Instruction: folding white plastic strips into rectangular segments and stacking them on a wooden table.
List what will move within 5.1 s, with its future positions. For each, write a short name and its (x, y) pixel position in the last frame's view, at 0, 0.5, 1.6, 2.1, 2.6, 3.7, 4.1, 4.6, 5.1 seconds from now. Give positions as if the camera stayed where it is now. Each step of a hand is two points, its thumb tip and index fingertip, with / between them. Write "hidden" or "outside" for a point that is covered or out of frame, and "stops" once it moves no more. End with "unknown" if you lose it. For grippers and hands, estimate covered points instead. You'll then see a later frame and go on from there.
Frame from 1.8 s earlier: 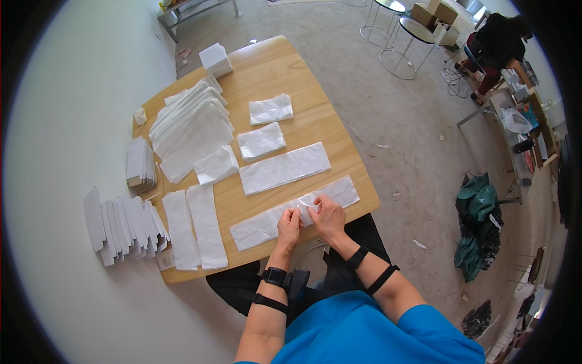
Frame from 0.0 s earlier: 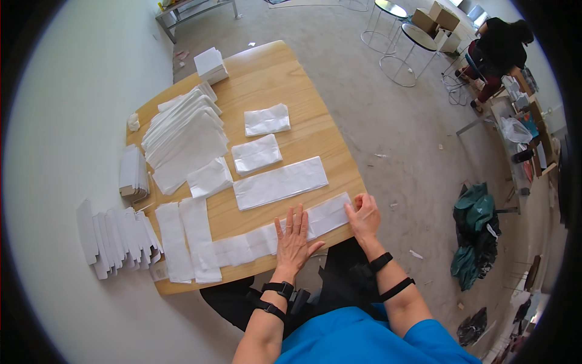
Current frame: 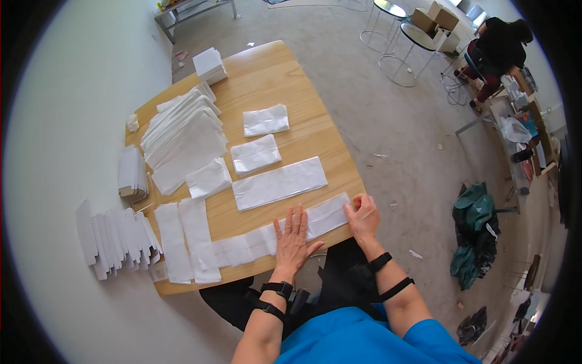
long translucent plastic strip: (273, 237) (273, 237) (248, 247) (239, 249) (236, 248) (246, 245) (249, 243) (290, 233) (302, 226)
white plastic strip: hidden (308, 222) (293, 224) (290, 230) (288, 231) (290, 231) (286, 235) (271, 241) (281, 234)
right hand: (347, 204)/(357, 202) (350, 205)/(354, 205) (289, 243)/(290, 226) (313, 219)/(317, 220) (311, 219)/(316, 221) (307, 217)/(308, 217) (297, 245)/(299, 242) (323, 212)/(321, 215) (336, 203)/(334, 204)

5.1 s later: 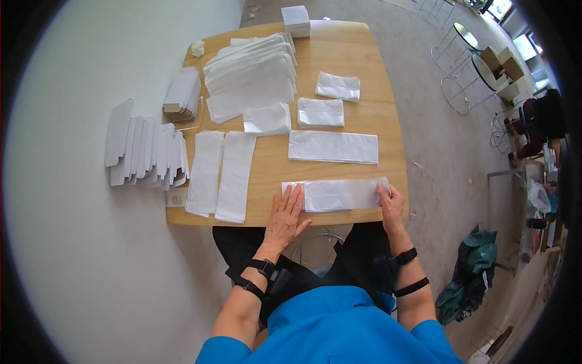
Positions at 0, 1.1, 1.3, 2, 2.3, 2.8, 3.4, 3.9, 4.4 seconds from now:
long translucent plastic strip: (341, 195) (358, 192) (353, 193) (351, 192) (352, 192) (353, 192) (354, 192) (370, 191) (375, 191)
left hand: (309, 222)/(302, 191) (296, 212)/(292, 194) (298, 209)/(296, 200) (297, 203)/(294, 201) (301, 203)/(293, 200) (295, 198)/(290, 199) (317, 205)/(313, 204) (310, 201)/(312, 194) (306, 199)/(307, 193)
right hand: (379, 185)/(375, 186) (331, 196)/(333, 187) (319, 193)/(317, 188) (318, 194)/(318, 189) (318, 193)/(317, 190) (317, 192)/(317, 189) (321, 196)/(322, 197) (346, 188)/(348, 194) (346, 189)/(349, 195)

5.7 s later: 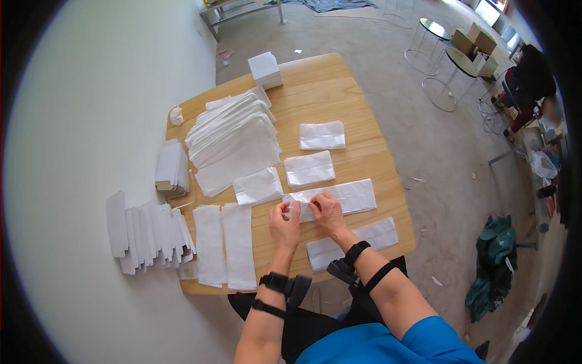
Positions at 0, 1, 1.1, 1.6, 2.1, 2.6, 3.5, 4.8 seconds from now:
long translucent plastic strip: (356, 240) (356, 240) (356, 240) (356, 240) (356, 240) (356, 240) (356, 240) (382, 241)
white plastic strip: (331, 198) (319, 275) (317, 282) (306, 255) (306, 252) (308, 251) (302, 257) (300, 257)
left hand: (294, 204)/(289, 204) (278, 281)/(281, 278) (276, 289)/(280, 284) (265, 263)/(268, 265) (266, 262)/(267, 264) (287, 261)/(281, 257) (338, 245)/(336, 244) (330, 242)/(330, 246)
right hand: (310, 202)/(313, 202) (361, 263)/(356, 261) (360, 271)/(355, 269) (345, 241)/(352, 233) (344, 241)/(352, 232) (344, 241)/(352, 234) (344, 247)/(345, 247) (343, 247)/(352, 240)

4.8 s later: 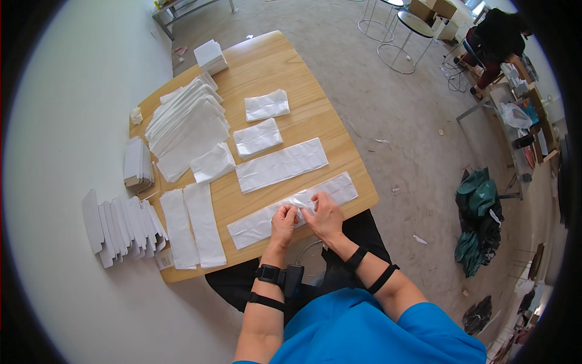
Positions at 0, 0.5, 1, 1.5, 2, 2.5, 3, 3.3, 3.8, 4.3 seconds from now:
long translucent plastic strip: (336, 190) (334, 190) (260, 226) (276, 220) (283, 214) (276, 217) (274, 218) (273, 217) (274, 218) (270, 219)
white plastic strip: (266, 222) (266, 221) (289, 212) (296, 210) (296, 210) (303, 206) (305, 205) stops
left hand: (295, 205)/(296, 209) (296, 205)/(297, 211) (206, 253)/(208, 253) (292, 243)/(264, 220) (296, 229)/(277, 204) (316, 232)/(299, 203) unknown
right hand: (307, 208)/(316, 200) (314, 202)/(309, 196) (315, 198)/(310, 192) (351, 186)/(354, 182) (350, 186)/(357, 182) (347, 187)/(355, 183) (347, 187)/(356, 183) (349, 187)/(356, 183) (353, 186)/(358, 186) (348, 186)/(351, 183)

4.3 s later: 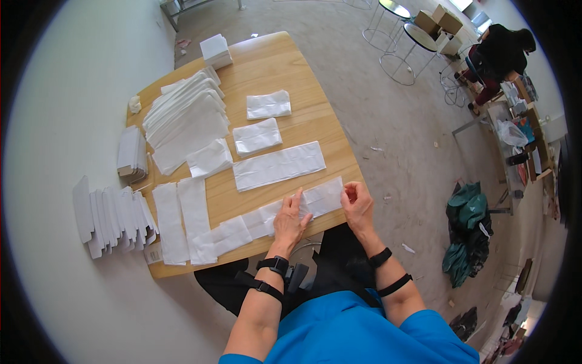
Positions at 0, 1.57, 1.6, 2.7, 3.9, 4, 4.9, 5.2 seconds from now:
long translucent plastic strip: (266, 219) (242, 228) (242, 228) (238, 231) (239, 231) (237, 232) (249, 227) (267, 219)
white plastic strip: (302, 205) (287, 212) stops
left hand: (308, 216)/(302, 193) (268, 223)/(269, 223) (269, 223)/(270, 223) (269, 220)/(256, 213) (270, 210)/(276, 216) (272, 211)/(276, 215) (214, 242)/(211, 245) (283, 237)/(276, 230)
right hand: (345, 192)/(348, 188) (298, 233)/(299, 230) (298, 233)/(299, 231) (309, 202)/(315, 203) (299, 201)/(302, 204) (297, 201)/(300, 204) (285, 246)/(288, 240) (296, 207)/(292, 210)

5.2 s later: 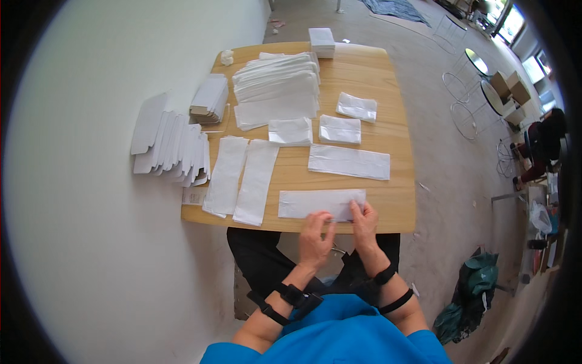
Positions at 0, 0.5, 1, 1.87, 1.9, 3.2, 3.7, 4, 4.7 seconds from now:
long translucent plastic strip: (322, 204) (350, 206) (367, 206) (366, 207) (367, 206) (364, 206) (364, 206) (364, 206) (371, 205)
left hand: (335, 224)/(330, 215) (322, 230)/(317, 201) (322, 231)/(322, 204) (308, 221)/(325, 203) (309, 220)/(325, 203) (316, 220)/(313, 215) (303, 210)/(302, 209) (300, 209)/(300, 208) (305, 214)/(303, 206)
right hand: (352, 202)/(347, 204) (385, 203)/(381, 203) (393, 204)/(390, 202) (394, 202)/(393, 205) (394, 201)/(394, 205) (331, 207)/(330, 205) (331, 206)/(329, 203) (332, 204)/(330, 206) (336, 199)/(343, 200)

